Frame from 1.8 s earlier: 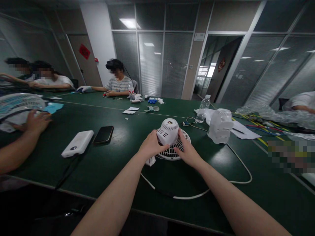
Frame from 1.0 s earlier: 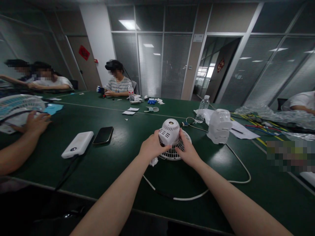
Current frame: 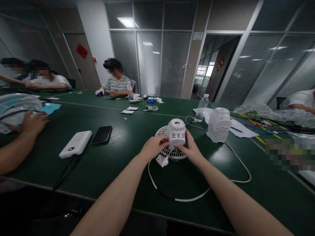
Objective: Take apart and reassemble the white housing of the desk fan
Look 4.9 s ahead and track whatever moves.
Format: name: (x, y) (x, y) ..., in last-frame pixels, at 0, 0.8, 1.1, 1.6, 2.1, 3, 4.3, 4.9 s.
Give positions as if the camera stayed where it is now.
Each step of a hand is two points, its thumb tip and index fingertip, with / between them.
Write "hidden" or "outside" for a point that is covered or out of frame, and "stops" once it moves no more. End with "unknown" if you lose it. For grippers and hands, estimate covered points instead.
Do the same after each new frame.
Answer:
left hand: (169, 143)/(170, 142) (166, 143)/(166, 134) (166, 143)/(165, 135) (165, 142)/(165, 138) (165, 141)/(165, 138) (167, 141)/(167, 134) (168, 139)/(165, 123) (169, 139)/(166, 125)

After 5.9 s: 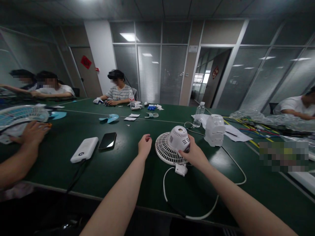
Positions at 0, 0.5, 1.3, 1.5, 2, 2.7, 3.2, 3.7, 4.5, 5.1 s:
white vented motor housing: (179, 139) (230, 157) (239, 151) (242, 152) (235, 114) (215, 118) (194, 112) (203, 117) (168, 115) (167, 114)
white fan grille with motor and cord: (172, 149) (214, 165) (218, 164) (213, 162) stops
stack of white plastic housings: (215, 131) (215, 131) (215, 131) (215, 131) (215, 131) (215, 131) (194, 129) (198, 129) (166, 130) (167, 129)
left hand: (150, 138)/(150, 135) (153, 141)/(154, 138) (154, 141)/(155, 138) (154, 141)/(155, 138) (154, 141)/(155, 138) (154, 141)/(155, 138) (154, 141)/(155, 138) (154, 141)/(155, 138) (155, 140)/(156, 137) (162, 145)/(160, 135)
right hand: (181, 151)/(188, 134) (229, 167)/(248, 156) (237, 161)/(254, 148) (240, 161)/(258, 147) (228, 125)/(252, 113) (208, 124)/(225, 117) (192, 122)/(203, 112) (196, 126)/(211, 118) (165, 130)/(174, 119) (164, 136)/(174, 125)

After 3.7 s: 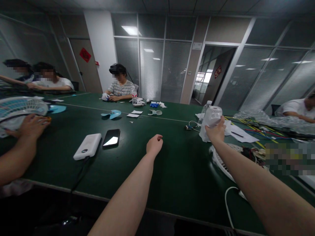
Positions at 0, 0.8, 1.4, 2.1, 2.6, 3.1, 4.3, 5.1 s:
white vented motor housing: (214, 116) (177, 113) (175, 112) (178, 113) stops
white fan grille with motor and cord: (237, 164) (237, 164) (237, 164) (237, 164) (235, 166) (185, 162) (180, 156) (182, 154)
stack of white plastic housings: (207, 129) (174, 128) (173, 127) (174, 129) (174, 129) (174, 129) (174, 129) (180, 126)
left hand: (161, 139)/(162, 137) (162, 139)/(163, 135) (169, 145)/(167, 133) (170, 145)/(169, 139) (170, 145)/(169, 139) (166, 137)/(167, 137) (170, 135)/(168, 131) (171, 136)/(170, 133)
right hand: (206, 126)/(223, 117) (174, 129)/(184, 117) (172, 135)/(181, 123) (228, 156)/(236, 142) (244, 174)/(247, 158) (185, 174)/(192, 152) (183, 131)/(190, 122) (180, 125)/(190, 116)

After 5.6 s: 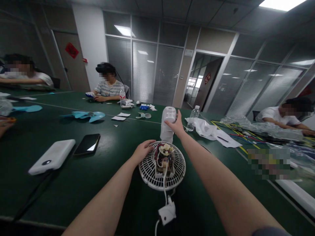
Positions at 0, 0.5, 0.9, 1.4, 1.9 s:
white vented motor housing: (169, 116) (171, 115) (172, 116) (170, 115) (178, 113)
right hand: (166, 121)/(179, 109) (167, 118)/(180, 108) (168, 119)/(180, 110) (167, 120)/(178, 109) (177, 120)/(190, 110)

